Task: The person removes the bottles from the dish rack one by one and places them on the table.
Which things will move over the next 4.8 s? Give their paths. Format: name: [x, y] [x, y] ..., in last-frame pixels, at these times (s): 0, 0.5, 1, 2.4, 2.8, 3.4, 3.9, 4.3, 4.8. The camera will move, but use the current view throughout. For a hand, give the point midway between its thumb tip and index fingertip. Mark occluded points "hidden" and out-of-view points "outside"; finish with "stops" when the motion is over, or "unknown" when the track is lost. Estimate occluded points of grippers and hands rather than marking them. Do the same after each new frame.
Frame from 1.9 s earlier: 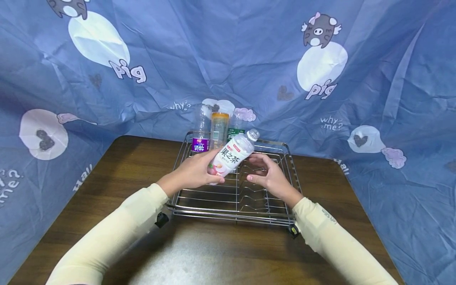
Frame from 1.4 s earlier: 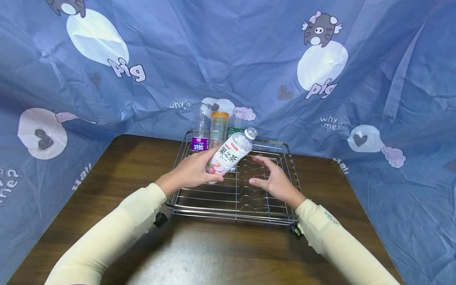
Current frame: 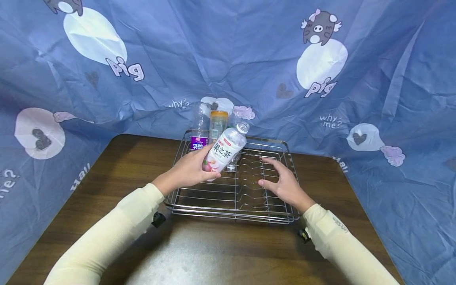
clear tea bottle with white and pink label: [225, 150] [223, 149] [219, 148] [212, 146] [210, 145] [206, 144] [205, 142] [200, 140] [192, 136]
left hand: [218, 159] [216, 158] [212, 158] [207, 155] [206, 154] [204, 152] [202, 151] [199, 149] [192, 145]
right hand: [257, 169] [260, 168] [262, 170] [268, 169] [270, 169] [275, 168] [277, 168] [280, 168] [281, 169]

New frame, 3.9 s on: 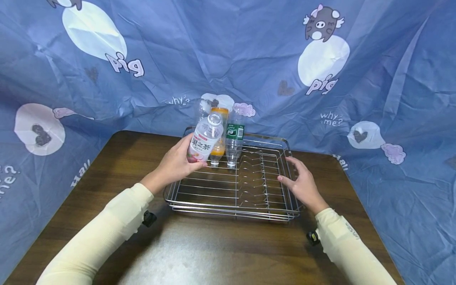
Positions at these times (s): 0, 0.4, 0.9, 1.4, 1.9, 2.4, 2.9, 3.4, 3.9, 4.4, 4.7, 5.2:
clear tea bottle with white and pink label: [205, 139] [201, 137] [193, 133] [180, 129] [170, 128] [167, 128] [164, 129] [162, 131] [160, 134] [159, 135] stops
left hand: [202, 149] [200, 146] [193, 142] [182, 140] [174, 139] [172, 139] [169, 141] [167, 142] [165, 144] [165, 145] stops

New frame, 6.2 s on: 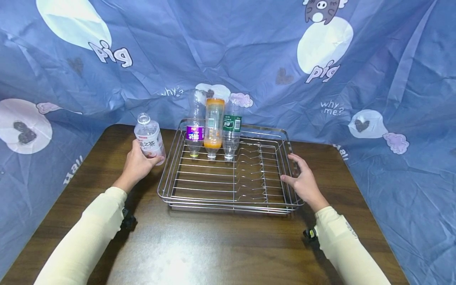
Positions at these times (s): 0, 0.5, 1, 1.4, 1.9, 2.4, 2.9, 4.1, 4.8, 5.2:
clear tea bottle with white and pink label: [150, 140] [151, 142] [152, 142] [155, 141] [156, 141] [156, 143] [156, 145] [161, 145] stops
left hand: [155, 149] [155, 150] [155, 151] [155, 152] [154, 152] [154, 152] [152, 148] [142, 143] [142, 137] [144, 133]

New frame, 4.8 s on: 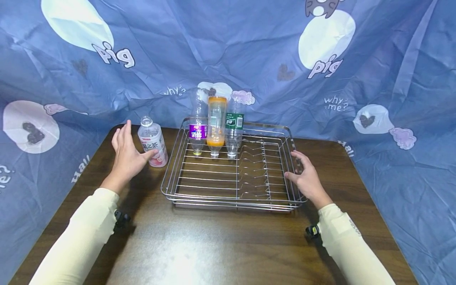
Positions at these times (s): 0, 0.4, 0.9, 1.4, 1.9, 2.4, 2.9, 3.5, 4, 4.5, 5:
left hand: [145, 136] [147, 133] [153, 129] [159, 127] [164, 127] [172, 126] [182, 129] [189, 130] [197, 131] [202, 133] [210, 139]

